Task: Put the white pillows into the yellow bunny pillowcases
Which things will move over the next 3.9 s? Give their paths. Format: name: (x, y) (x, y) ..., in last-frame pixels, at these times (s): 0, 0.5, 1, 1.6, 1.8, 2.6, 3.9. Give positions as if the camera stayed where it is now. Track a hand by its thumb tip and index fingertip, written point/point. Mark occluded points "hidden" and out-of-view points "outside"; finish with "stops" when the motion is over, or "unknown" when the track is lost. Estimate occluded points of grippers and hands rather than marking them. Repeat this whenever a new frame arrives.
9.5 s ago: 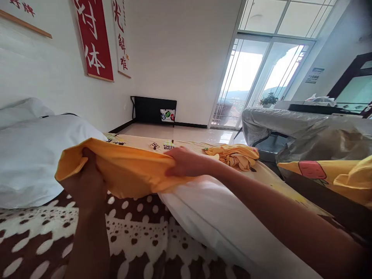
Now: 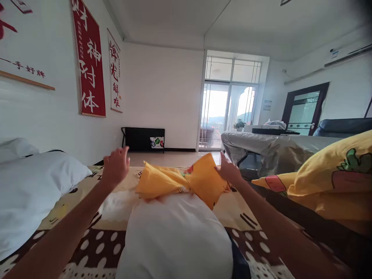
white pillow: (177, 236) (176, 221) (175, 217) (175, 217) (175, 217) (175, 217) (176, 208)
yellow pillowcase with carrot print: (180, 181) (173, 168) (173, 168) (173, 174) (171, 177) (172, 180) (169, 177)
left hand: (129, 159)/(129, 155) (159, 189)/(155, 179) (147, 199)/(143, 187) (149, 180)/(148, 180) (144, 181)/(142, 180) (136, 211)/(139, 207) (133, 189)/(130, 190)
right hand: (217, 167)/(220, 158) (194, 199)/(192, 188) (210, 201)/(212, 199) (200, 191)/(197, 188) (202, 194)/(201, 189) (204, 192)/(201, 188) (165, 219)/(165, 222)

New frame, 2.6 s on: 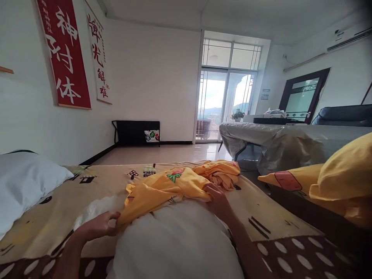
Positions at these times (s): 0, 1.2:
white pillow: (177, 244) (172, 229)
yellow pillowcase with carrot print: (166, 191) (162, 182)
left hand: (118, 233)/(123, 224) (117, 200)/(113, 199)
right hand: (207, 199)/(203, 193) (157, 249)/(156, 253)

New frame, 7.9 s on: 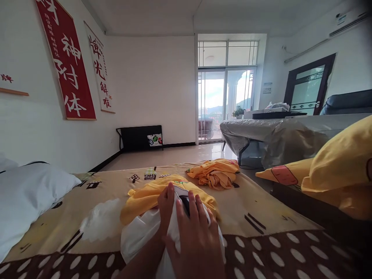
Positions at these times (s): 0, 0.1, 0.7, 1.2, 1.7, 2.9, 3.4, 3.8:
white pillow: (166, 236) (167, 235) (164, 242) (156, 248) (150, 253) (160, 247) (174, 236) (180, 227)
yellow pillowcase with carrot print: (157, 194) (157, 194) (157, 194) (136, 193) (94, 200) (111, 195) (136, 191) (146, 188)
left hand: (173, 182)/(173, 196) (173, 181)/(173, 195) (160, 209)/(166, 202) (147, 198)/(151, 195) (132, 191)/(134, 199) (144, 197)/(145, 201) (157, 204)/(159, 203) (146, 199)/(147, 198)
right hand: (166, 229)/(176, 200) (174, 220)/(184, 192) (183, 225)/(172, 200) (161, 229)/(163, 214) (151, 221)/(154, 218) (161, 213)/(160, 213) (189, 198)/(186, 205) (200, 188)/(200, 190)

